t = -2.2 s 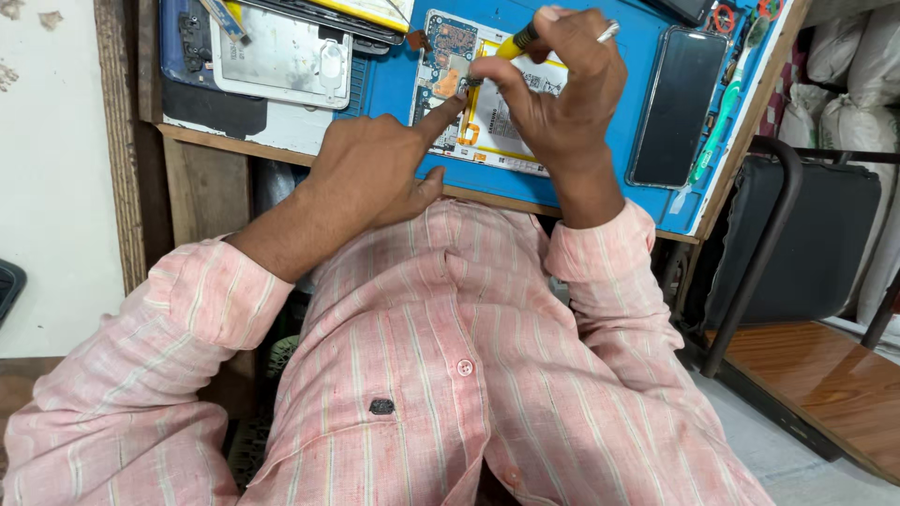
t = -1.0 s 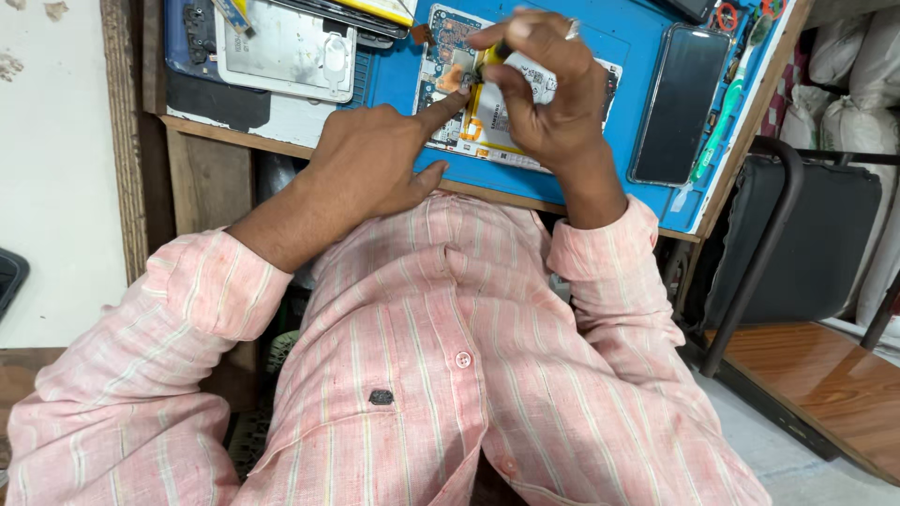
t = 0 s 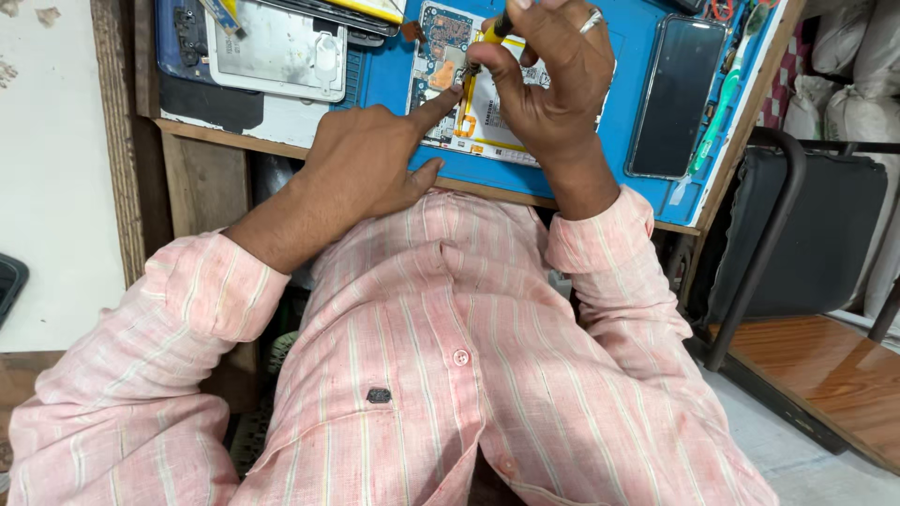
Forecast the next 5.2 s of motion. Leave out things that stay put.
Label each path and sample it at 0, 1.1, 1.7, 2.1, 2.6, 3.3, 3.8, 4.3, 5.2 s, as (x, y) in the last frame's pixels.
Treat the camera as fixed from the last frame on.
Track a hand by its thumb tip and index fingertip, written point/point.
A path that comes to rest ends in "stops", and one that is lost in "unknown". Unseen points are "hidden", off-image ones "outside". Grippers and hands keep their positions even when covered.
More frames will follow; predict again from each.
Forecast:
yellow and black screwdriver: (491, 38) (559, 35) (590, 24) (565, 28) (453, 24) (505, 35) (491, 45) (504, 59) (490, 80)
left hand: (434, 169)/(455, 87) (435, 163)/(440, 98) (438, 161)/(455, 84) (427, 176)/(444, 94) (402, 183)/(379, 151) (405, 105)/(401, 67) (397, 111)/(395, 90) (402, 111)/(397, 96) (405, 115)/(402, 102)
right hand: (468, 56)/(515, 11) (533, 49)/(620, 7) (579, 30)/outside (543, 39)/(639, 4) (438, 41)/(500, 15) (500, 33)/(565, 0) (491, 36)/(558, 8) (498, 63)/(567, 35) (475, 96)/(547, 65)

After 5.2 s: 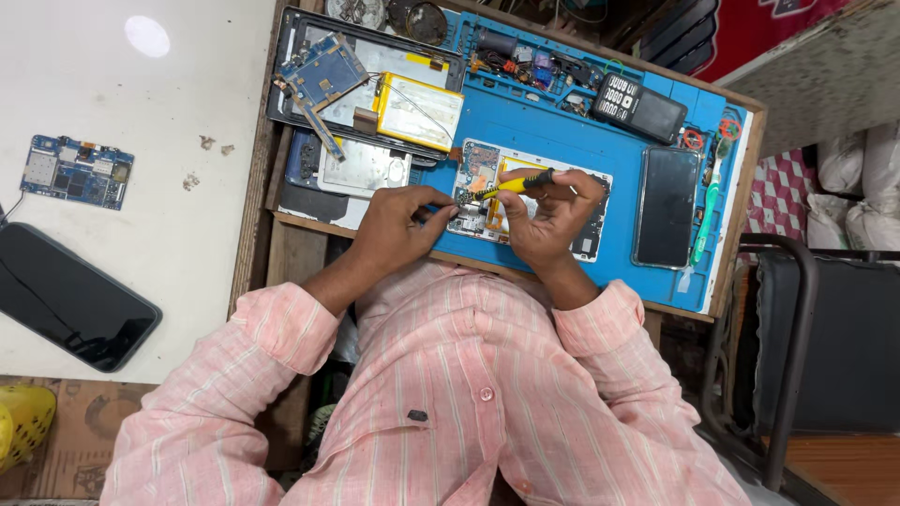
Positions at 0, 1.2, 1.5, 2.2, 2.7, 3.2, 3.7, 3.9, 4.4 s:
yellow and black screwdriver: (512, 186) (566, 187) (543, 195) (528, 201) (511, 197) (507, 198) (518, 186) (520, 188) (514, 197)
left hand: (453, 211)/(451, 203) (461, 234)/(459, 203) (463, 235)/(454, 218) (463, 240)/(449, 223) (462, 240)/(451, 221) (461, 241)/(455, 209) (461, 236)/(453, 205) (461, 236)/(455, 204) (457, 243)/(449, 212)
right hand: (502, 196)/(551, 175) (543, 193)/(614, 176) (522, 201)/(580, 187) (510, 209)/(560, 197) (500, 211)/(533, 186) (495, 228)/(527, 196) (493, 212)/(544, 174) (494, 202)/(546, 169) (491, 208)/(534, 181)

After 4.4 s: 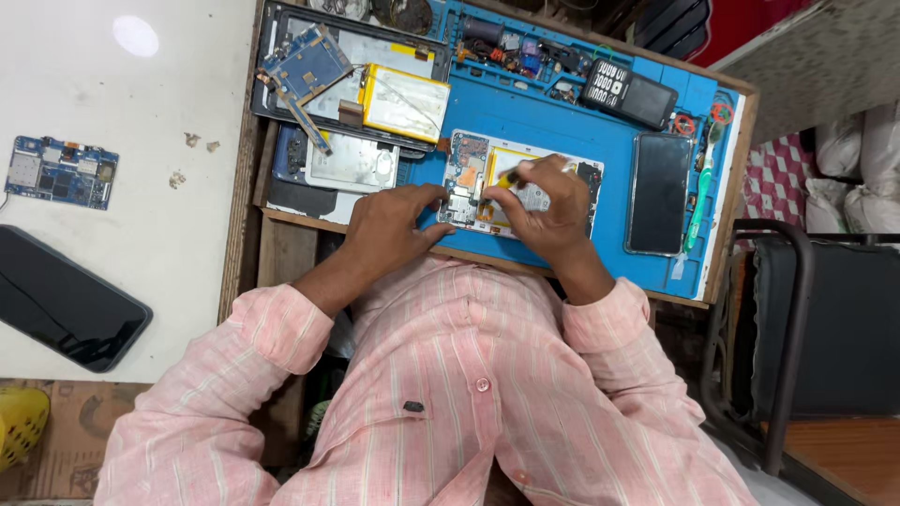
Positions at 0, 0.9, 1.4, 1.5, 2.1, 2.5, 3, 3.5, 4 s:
yellow and black screwdriver: (505, 183) (509, 181) (509, 184) (499, 187) (509, 179) (512, 176) (528, 167) (652, 179) (627, 182)
opened white tablet with exposed battery and circuit board: (520, 188) (520, 188) (520, 188) (520, 188) (520, 188) (520, 188) (520, 188) (520, 188) (541, 189)
left hand: (450, 232)/(441, 201) (438, 259)/(442, 220) (438, 264)/(444, 223) (437, 265)/(448, 223) (441, 261)/(451, 219) (447, 257)/(454, 212) (444, 252)/(456, 205) (440, 235)/(447, 184) (437, 207)/(453, 191)
right hand: (482, 195)/(523, 166) (489, 202)/(532, 172) (491, 196)/(533, 172) (492, 197)/(515, 180) (490, 189)/(523, 171) (486, 194)/(527, 163) (513, 180)/(560, 146) (669, 174)/(702, 147) (643, 175)/(662, 151)

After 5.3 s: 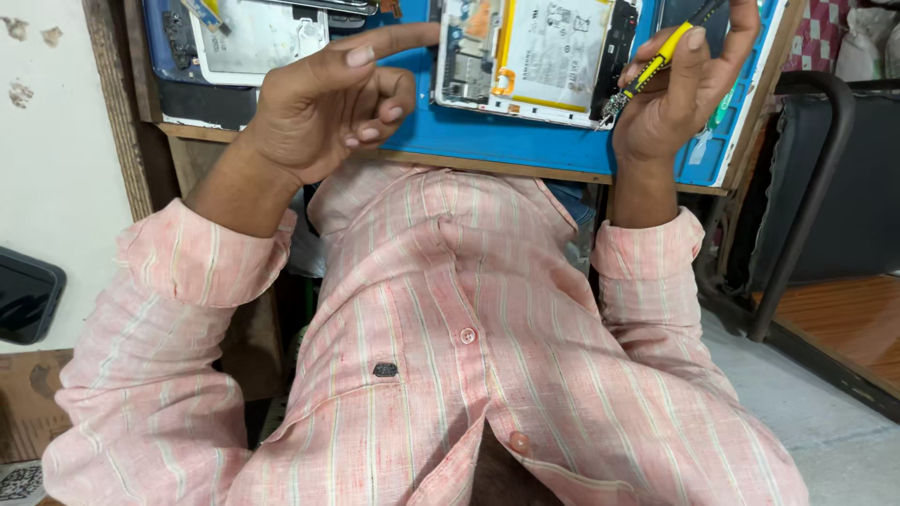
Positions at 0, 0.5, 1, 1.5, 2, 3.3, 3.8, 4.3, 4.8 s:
yellow and black screwdriver: (672, 46) (671, 46) (731, 90) (742, 99) (744, 60) (620, 19) stops
opened white tablet with exposed battery and circuit board: (534, 51) (529, 52) (517, 44) stops
left hand: (364, 51)/(439, 41) (407, 90)/(409, 19) (504, 141)/(539, 34) (508, 125)/(548, 12) (500, 139)/(574, 13) (527, 76)/(526, 45) (515, 78)/(514, 44) (510, 68)/(514, 42) (516, 63)/(516, 51)
right hand: (700, 38)/outside (699, 41)/outside (778, 83)/(802, 53) (780, 97)/(804, 74) (768, 60)/(824, 31) (631, 29)/outside (624, 29)/outside (620, 31)/outside (626, 24)/outside

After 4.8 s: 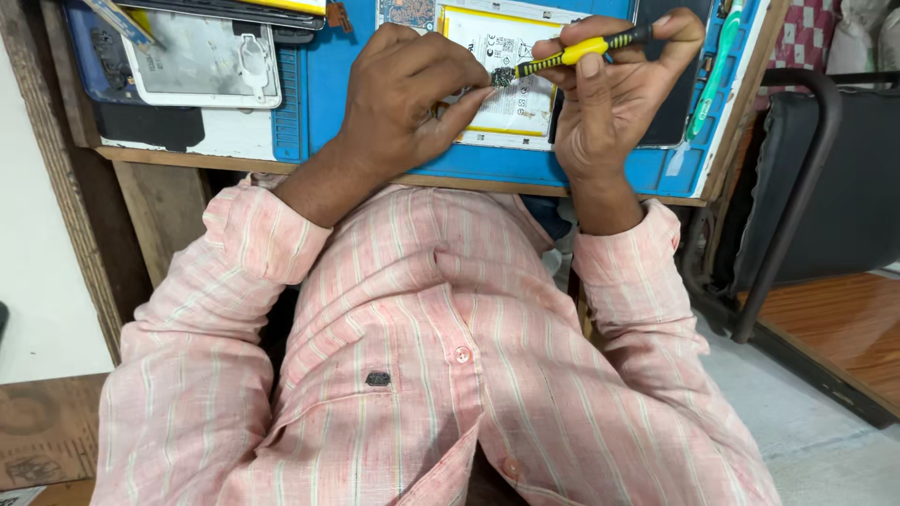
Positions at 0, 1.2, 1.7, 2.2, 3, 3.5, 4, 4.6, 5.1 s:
yellow and black screwdriver: (581, 51) (578, 63) (649, 64) (630, 67) (619, 66) (644, 61) (643, 48) (522, 99) (493, 110)
left hand: (483, 95)/(481, 84) (484, 87)/(478, 79) (476, 74)/(469, 64) (476, 73)/(469, 68) (479, 77)/(470, 67) (475, 85)/(470, 76) (401, 46)/(396, 44) (367, 56)/(374, 54) (388, 64)/(387, 57)
right hand: (590, 58)/(651, 19) (579, 71)/(646, 49) (654, 73)/(738, 46) (622, 78)/(708, 62) (613, 74)/(693, 59) (654, 67)/(726, 44) (654, 59)/(733, 25) (525, 109)/(590, 87) (497, 117)/(551, 103)

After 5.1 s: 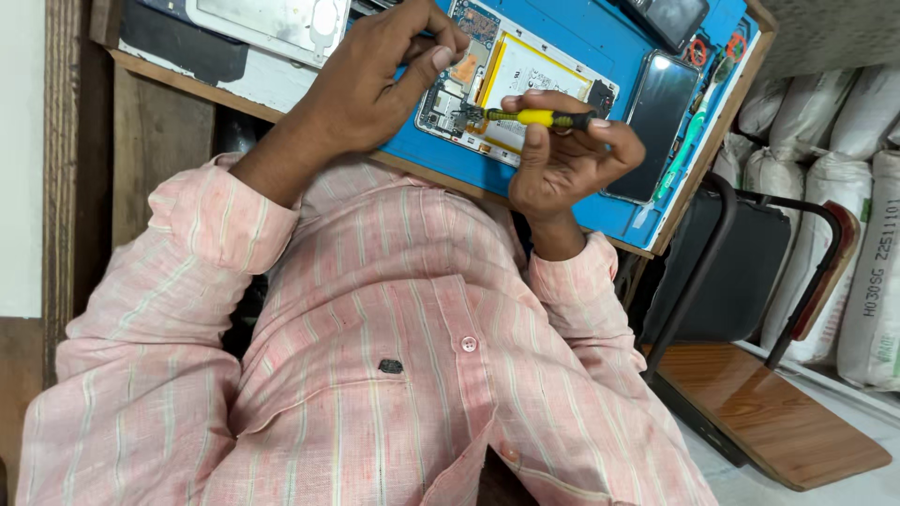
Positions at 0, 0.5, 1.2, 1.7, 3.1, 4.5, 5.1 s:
yellow and black screwdriver: (533, 117) (528, 119) (515, 96) (514, 100) (502, 99) (538, 82) (566, 69)
left hand: (449, 49)/(442, 44) (457, 56)/(445, 55) (449, 55)/(444, 52) (453, 65)/(450, 57) (449, 46)/(449, 44) (482, 96)/(470, 88) (468, 107)/(475, 90)
right hand: (532, 124)/(587, 122) (526, 128)/(581, 124) (482, 129)/(565, 82) (489, 123)/(563, 83) (479, 120)/(539, 84) (533, 99)/(600, 49) (564, 82)/(620, 41)

